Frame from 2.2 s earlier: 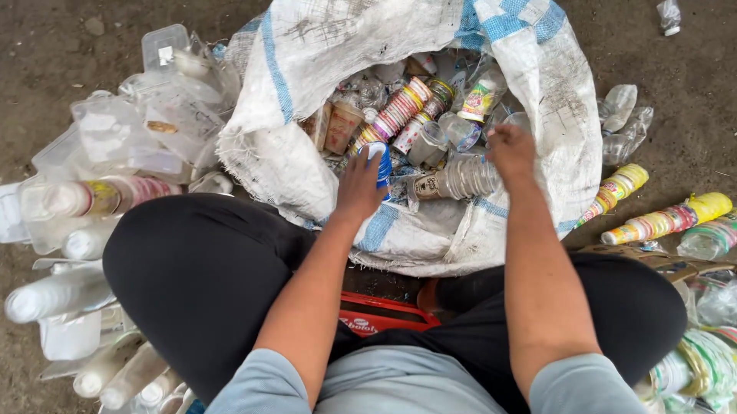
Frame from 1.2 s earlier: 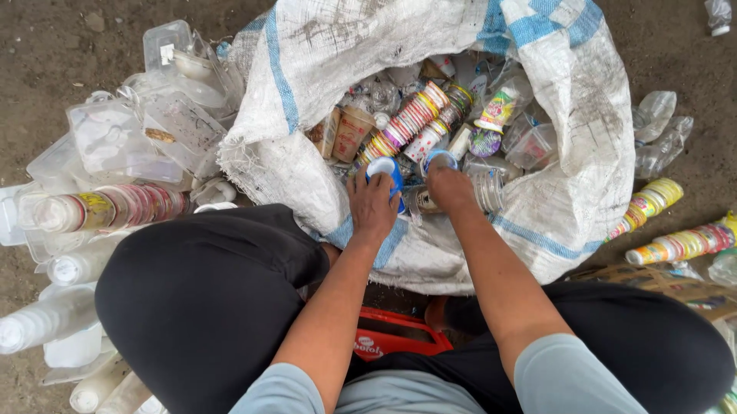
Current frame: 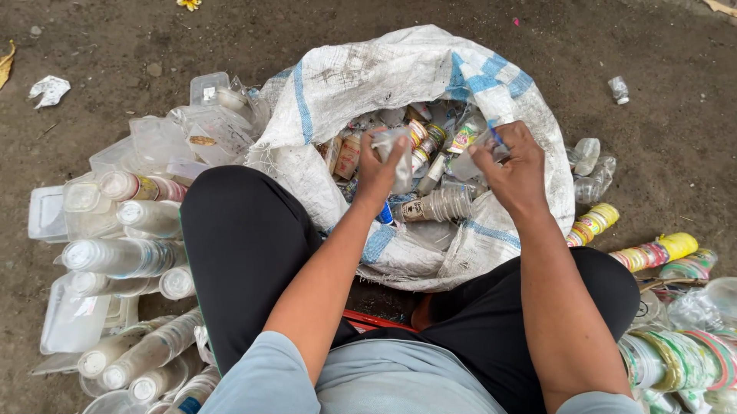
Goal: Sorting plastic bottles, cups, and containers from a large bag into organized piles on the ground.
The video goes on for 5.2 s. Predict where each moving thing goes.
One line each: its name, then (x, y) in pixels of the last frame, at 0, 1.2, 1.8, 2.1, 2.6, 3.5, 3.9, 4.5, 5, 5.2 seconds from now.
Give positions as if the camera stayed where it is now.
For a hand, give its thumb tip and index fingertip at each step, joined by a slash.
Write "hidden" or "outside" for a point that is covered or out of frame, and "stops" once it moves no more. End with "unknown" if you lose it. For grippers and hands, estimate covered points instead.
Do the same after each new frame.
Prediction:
large white woven sack with blue stripes: (412, 159) (412, 159) (412, 159) (412, 159) (412, 159) (401, 170) (401, 172) (404, 178) (399, 178) (395, 176)
short stack of clear cups with blue rims: (395, 156) (447, 158) (428, 156) (400, 160) (399, 196) stops
left hand: (408, 137)/(387, 125) (424, 131)/(448, 123) (436, 150)/(428, 136) (399, 154)/(386, 142) (407, 203)/(393, 182) (397, 212)/(397, 188) (398, 204)/(396, 185) (397, 200)/(395, 181) stops
right hand: (473, 149)/(486, 155) (430, 170)/(444, 142) (422, 179)/(443, 123) (424, 189)/(441, 151) (426, 224)/(430, 218) (455, 137)/(463, 129) (468, 126)/(465, 105) (466, 136)/(438, 111) (443, 131)/(433, 129) (441, 134)/(419, 129)

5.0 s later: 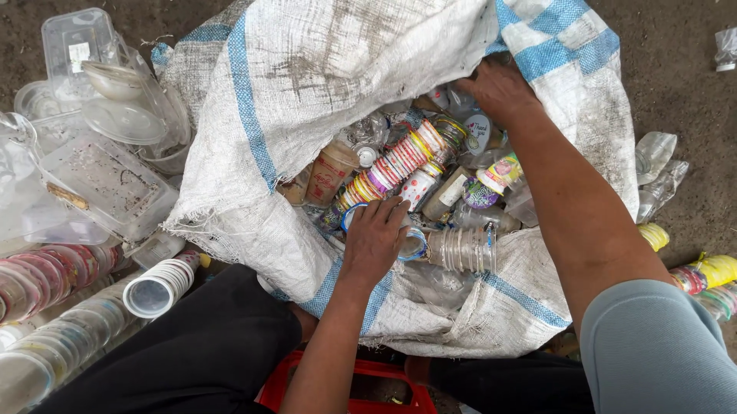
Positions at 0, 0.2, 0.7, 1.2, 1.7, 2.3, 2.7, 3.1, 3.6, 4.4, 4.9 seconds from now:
large white woven sack with blue stripes: (405, 163) (402, 165) (401, 165) (405, 178) (453, 207) stops
clear plastic cup with blue printed seal: hidden hidden hidden (458, 184) (489, 266) (500, 305) (487, 299) (503, 303) (493, 303) (485, 308) (474, 275)
scraps of blue seal film: hidden hidden hidden hidden hidden hidden hidden (528, 327) (568, 308) hidden hidden
left hand: (407, 230)/(407, 202) (407, 227)/(407, 201) (406, 225)/(402, 198) (459, 229)/(430, 158) (509, 309)/(500, 244) (507, 284)/(519, 263) (503, 283)/(508, 267) (511, 308)/(504, 265) (503, 320)/(519, 293) (483, 325)/(502, 287) (489, 293)/(489, 249)
right hand: (479, 87)/(464, 82) (476, 96)/(443, 86) (505, 97)/(486, 90) (496, 166)/(474, 159) (525, 247)/(531, 212) (509, 338)/(518, 320) (485, 306)/(497, 307) (504, 343)/(511, 309) (539, 313)/(524, 306) (515, 321)/(514, 327) (462, 341)/(465, 262)

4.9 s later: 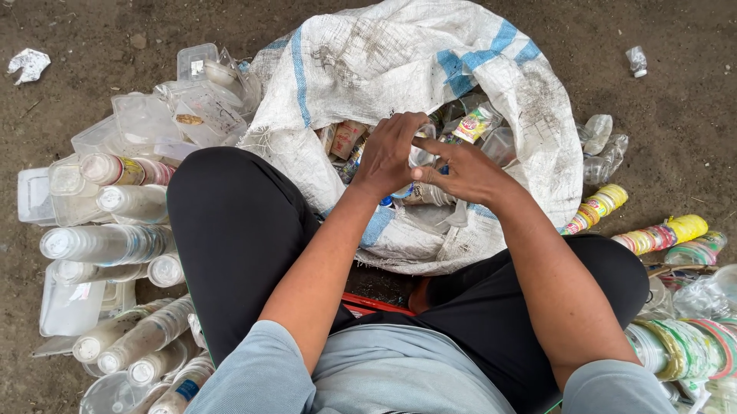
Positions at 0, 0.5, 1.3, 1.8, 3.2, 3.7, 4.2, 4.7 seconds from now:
clear plastic cup with blue printed seal: (423, 144) (422, 147) (427, 118) (404, 140) (414, 142) (409, 145) (407, 163) hidden
left hand: (442, 170)/(427, 123) (428, 156)/(430, 114) (374, 87)/(413, 100) (383, 100)/(374, 100) (393, 114)/(382, 121) (387, 116)/(376, 124) (394, 116)/(383, 121) (443, 191)/(433, 175)
right hand: (415, 173)/(420, 147) (421, 183)/(405, 165) (437, 141)/(423, 131) (423, 157)/(431, 141) (412, 160)/(407, 160) (408, 178)/(410, 165) (453, 134)/(444, 133) (440, 151)/(428, 122)

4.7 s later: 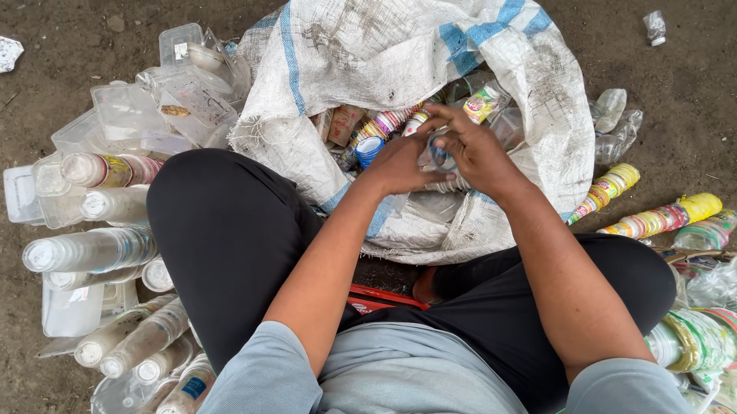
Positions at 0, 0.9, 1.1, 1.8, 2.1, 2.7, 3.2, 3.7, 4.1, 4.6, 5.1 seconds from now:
clear plastic cup with blue printed seal: hidden hidden hidden (405, 195) (403, 189) (387, 194) (394, 183) (392, 183) (397, 185) (398, 178) (413, 190)
clear plastic cup with torn blue seal: (438, 154) (431, 153) (435, 167) (447, 143) (439, 133) (438, 151) (426, 130) (423, 126) (433, 129) (440, 125) (424, 135)
scraps of blue seal film: hidden hidden hidden hidden hidden hidden hidden (460, 123) (473, 131) (489, 140) hidden
left hand: (442, 180)/(431, 162) (442, 172)/(439, 138) (439, 184)/(438, 151) (417, 121)/(442, 137) (407, 112)/(435, 127) (409, 110)/(426, 147) (389, 106)/(410, 129) (381, 109)/(402, 130) (409, 117)/(423, 97) (421, 124)/(415, 105) (416, 123)/(414, 123)
right hand: (437, 139)/(425, 108) (439, 149)/(444, 137) (435, 160)/(436, 144) (458, 129)/(473, 123) (464, 127)/(467, 128) (456, 154)/(463, 153) (448, 135)/(458, 140) (464, 123)/(449, 114) (460, 113)/(449, 124) (463, 141)/(470, 142) (436, 167)/(440, 163)

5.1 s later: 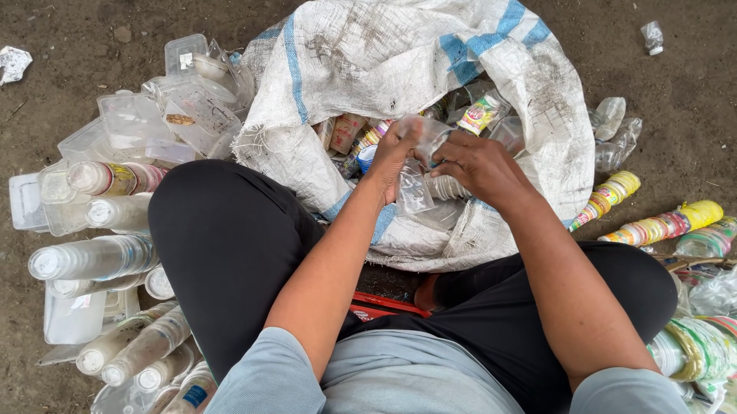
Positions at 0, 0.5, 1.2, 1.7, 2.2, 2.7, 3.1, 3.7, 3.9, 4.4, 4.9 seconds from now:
clear plastic cup with blue printed seal: (413, 191) (431, 199) (419, 187) (418, 191) (411, 189) (394, 143) (401, 141) (413, 138) (397, 133) (382, 128) (343, 143)
clear plastic cup with torn blue seal: (424, 137) (428, 123) (422, 130) (424, 141) (428, 145) (429, 153) (428, 153) (432, 143) (422, 147) (404, 139) (361, 148)
left hand: (416, 125)/(415, 125) (444, 115)/(422, 116) (414, 102)/(417, 119) (402, 107)/(415, 123) (397, 107)/(412, 126) (366, 101)/(372, 121) (395, 108)/(370, 120) (456, 135)/(391, 129) (425, 117)/(386, 123) (402, 116)/(374, 114) (336, 118)/(330, 135)
right hand: (436, 168)/(440, 164) (423, 159)/(431, 165) (457, 134)/(468, 133) (444, 148)/(455, 150) (445, 143)/(439, 125) (450, 152)/(446, 127) (424, 149)/(436, 128) (446, 136)/(449, 118) (433, 151)/(442, 109) (404, 161)/(415, 118) (413, 174)/(412, 169)

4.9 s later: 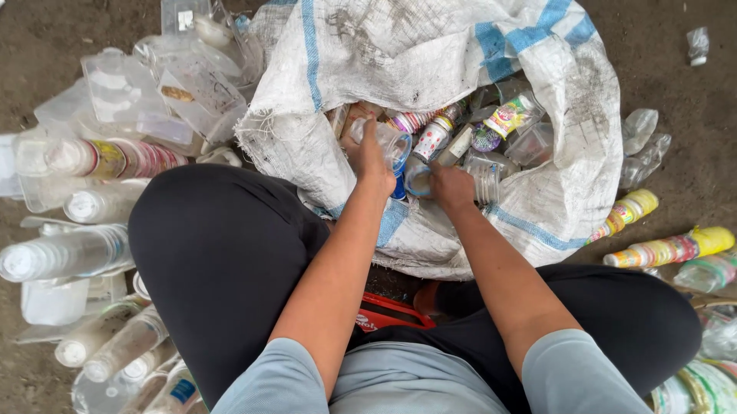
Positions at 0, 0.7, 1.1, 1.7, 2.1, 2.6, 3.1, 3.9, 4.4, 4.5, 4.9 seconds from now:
short stack of clear cups with blue rims: (420, 181) (472, 157) (482, 146) (505, 169) (448, 159) (434, 189) (438, 232) (438, 232) (438, 232) (438, 232) hidden
clear plastic cup with blue printed seal: (374, 138) (418, 114) hidden hidden hidden hidden hidden hidden hidden hidden hidden
scraps of blue seal film: hidden hidden hidden hidden hidden hidden (469, 168) (483, 148) hidden hidden hidden
left hand: (373, 111)/(360, 126) (428, 91)/(402, 99) (507, 108)/(434, 89) (522, 132)/(466, 114) (425, 119)/(408, 127) (411, 164)/(403, 159) (464, 178)/(471, 141) (480, 161)/(485, 162) (329, 93)/(325, 91) (245, 125)/(242, 128) (240, 251)/(244, 250)
right hand: (435, 175)/(434, 170) (510, 159)/(505, 148) (506, 136)/(510, 131) (599, 125)/(594, 110) (466, 168)/(476, 144) (443, 170)/(453, 179) (469, 151)/(470, 135) (552, 128)/(491, 114) (576, 98)/(562, 67) (548, 100)/(561, 78) unknown

